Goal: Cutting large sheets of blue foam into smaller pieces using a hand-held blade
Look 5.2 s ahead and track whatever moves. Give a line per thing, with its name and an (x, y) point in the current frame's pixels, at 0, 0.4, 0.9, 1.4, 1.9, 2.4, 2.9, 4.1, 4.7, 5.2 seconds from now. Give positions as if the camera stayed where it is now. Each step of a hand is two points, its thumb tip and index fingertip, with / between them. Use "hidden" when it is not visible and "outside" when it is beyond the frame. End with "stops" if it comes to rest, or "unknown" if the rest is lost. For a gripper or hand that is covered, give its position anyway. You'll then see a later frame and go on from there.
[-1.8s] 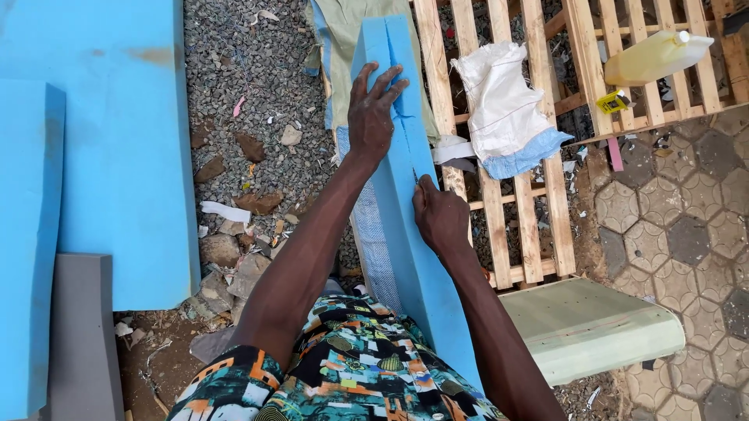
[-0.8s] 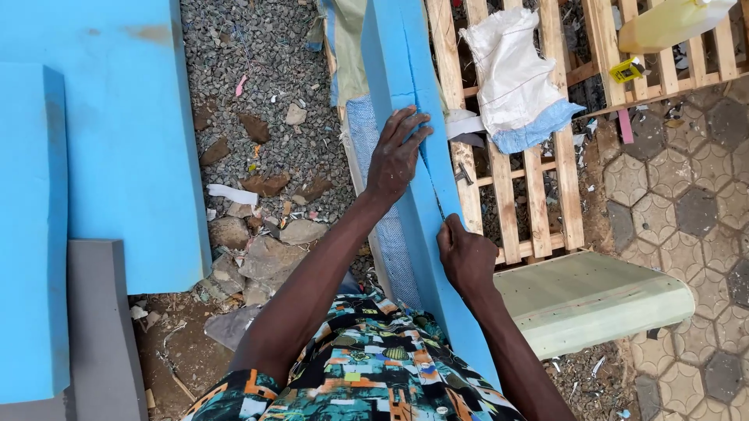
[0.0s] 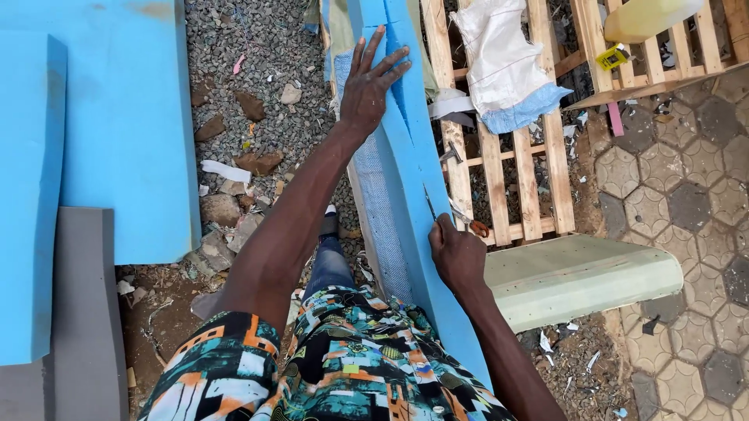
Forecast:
long blue foam block: (410, 164) (413, 167) (410, 153) (391, 172) (397, 172) (404, 182) (405, 180) (407, 180) (412, 181) (414, 178)
long hand-held blade: (431, 206) (440, 245) (432, 241) (401, 167) (404, 187) (427, 237) (435, 257) (447, 304) (451, 317) (463, 357)
left hand: (393, 69)/(411, 59) (395, 70)/(414, 59) (407, 164)/(397, 187) (391, 100)/(379, 102) (382, 123)/(393, 114) (382, 124)/(404, 110) (385, 118)/(403, 107) (408, 226)/(433, 211) (410, 216)/(444, 207) (405, 220)/(444, 209)
right hand: (438, 227)/(439, 228) (446, 270)/(449, 270) (437, 261)/(439, 266) (409, 188)/(412, 195) (412, 203)/(414, 202) (436, 259)/(440, 258) (440, 276)/(445, 274) (453, 323)/(455, 321) (453, 332)/(457, 325) (468, 379)/(469, 372)

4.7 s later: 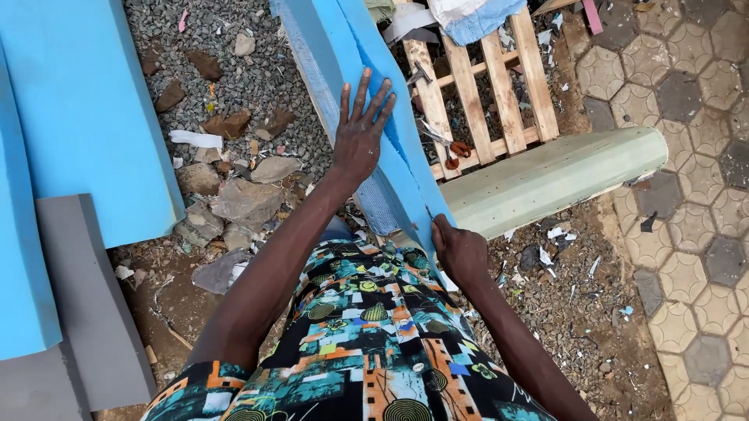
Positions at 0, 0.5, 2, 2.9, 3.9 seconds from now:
long blue foam block: (360, 68) (361, 63) (325, 14) outside (377, 141)
long hand-held blade: (429, 215) (450, 258) (429, 123) (448, 137) hidden
left hand: (367, 112)/(397, 90) (363, 117)/(397, 91) (316, 49)/(303, 27) outside (459, 269)/(461, 255)
right hand: (433, 229)/(437, 222) (457, 276)/(458, 272) (394, 194)/(436, 165) (391, 165)/(422, 172) (441, 351)/(432, 345)

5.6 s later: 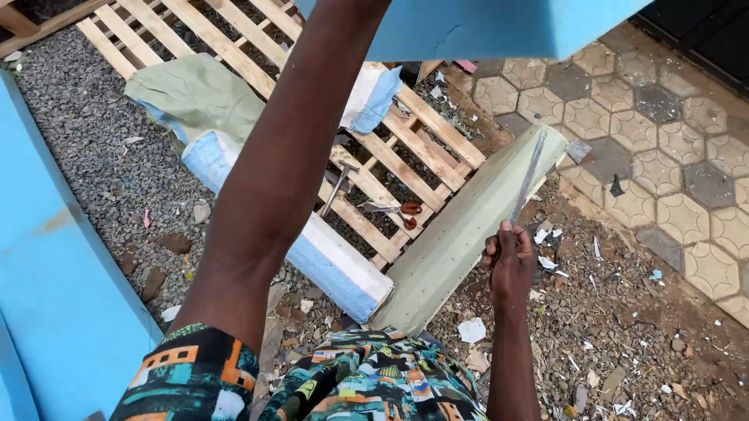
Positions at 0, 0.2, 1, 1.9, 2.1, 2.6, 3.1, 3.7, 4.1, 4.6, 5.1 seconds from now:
long blue foam block: hidden hidden (444, 101) (353, 198) (354, 199) (390, 195) (391, 198) (377, 201) (372, 203) (364, 209) (371, 206)
long hand-held blade: (527, 185) (554, 152) hidden (493, 238) (486, 232) (465, 226) (461, 280) (451, 273) (437, 281) (419, 292) (452, 253)
right hand: (510, 226)/(501, 235) (529, 205)/(520, 218) (536, 246)/(508, 249) (494, 276)/(489, 271) (489, 268)/(478, 263) (474, 252)/(465, 259) (469, 291)/(459, 295) (458, 289)/(448, 290) (446, 294)/(437, 295) (419, 302)/(409, 303) (451, 266)/(447, 259)

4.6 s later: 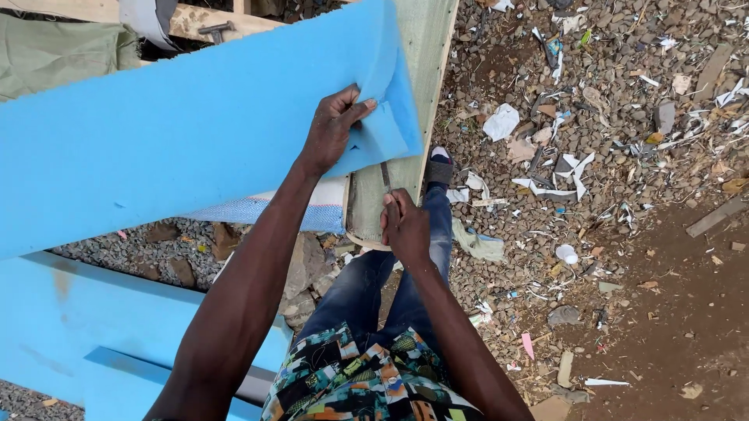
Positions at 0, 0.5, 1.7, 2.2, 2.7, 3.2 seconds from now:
long blue foam block: (205, 131) (202, 125) (269, 119) (259, 109) (257, 93) (261, 102)
long hand-held blade: (385, 178) (396, 94) (426, 192) (439, 154) (435, 137) (403, 133)
left hand: (375, 96)/(357, 118) (381, 92)/(363, 112) (431, 90)/(431, 100) (444, 172)/(426, 86) (409, 101)/(404, 60) (397, 92)/(402, 63)
right hand: (393, 193)/(381, 201) (407, 115)/(394, 108) (430, 196)/(417, 209) (447, 158)/(431, 169) (442, 159)/(420, 171) (398, 163)/(384, 182)

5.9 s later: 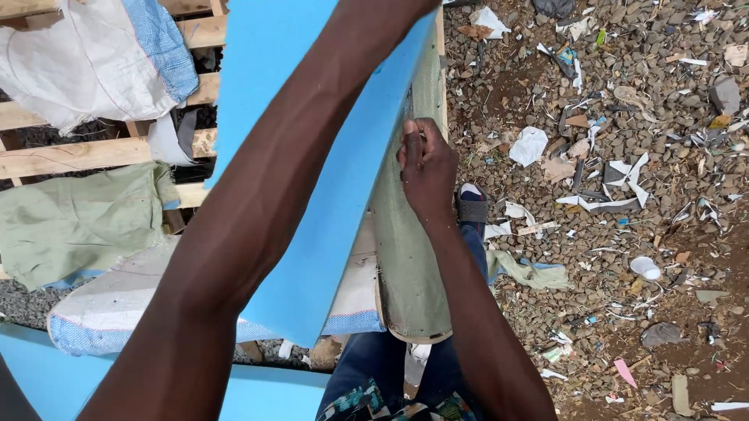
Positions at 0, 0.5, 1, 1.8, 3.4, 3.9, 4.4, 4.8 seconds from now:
long blue foam block: (322, 140) (320, 143) (323, 149) (336, 77) hidden hidden hidden (428, 63)
long hand-held blade: (410, 108) (376, 129) (373, 189) (399, 125) (426, 203) (395, 221) (385, 227) (403, 216)
left hand: (458, 49)/(395, 21) (374, 33)/(358, 36) (386, 37)/(375, 3) (387, 112)/(368, 109) unknown
right hand: (413, 123)/(400, 139) (375, 136)/(373, 140) (372, 195)/(368, 200) (407, 148)/(403, 148) (430, 217)/(421, 214) (395, 249)/(388, 251) (378, 261)/(368, 264) (399, 254)/(388, 255)

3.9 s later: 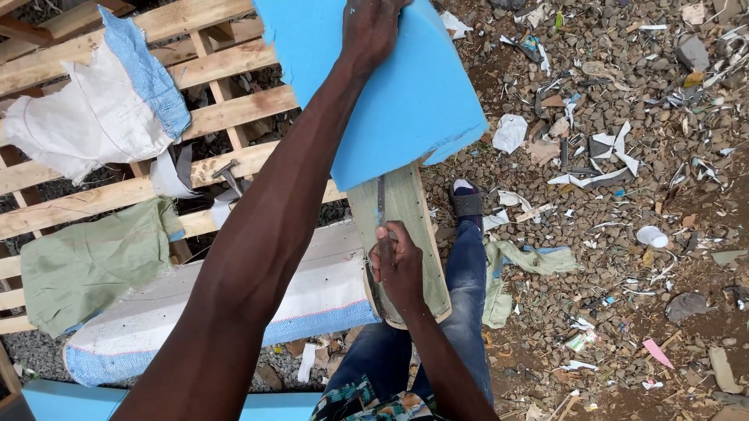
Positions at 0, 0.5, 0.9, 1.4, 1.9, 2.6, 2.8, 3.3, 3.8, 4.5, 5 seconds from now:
long blue foam block: hidden hidden (388, 46) (391, 55) (384, 39) (380, 17) outside (300, 83) (403, 120) (219, 283) (244, 252)
long hand-held blade: (380, 199) (371, 205) (387, 193) (397, 187) (377, 194) (377, 235) (518, 231) outside outside outside outside
right hand: (383, 225)/(378, 229) (367, 238)/(361, 245) (388, 230)/(379, 234) (402, 233)/(392, 240) (365, 228)/(358, 236) (372, 305)/(364, 307) (479, 293)/(474, 281) (485, 160)/(548, 131) outside (322, 59)/(362, 37) (477, 76)/(461, 95)

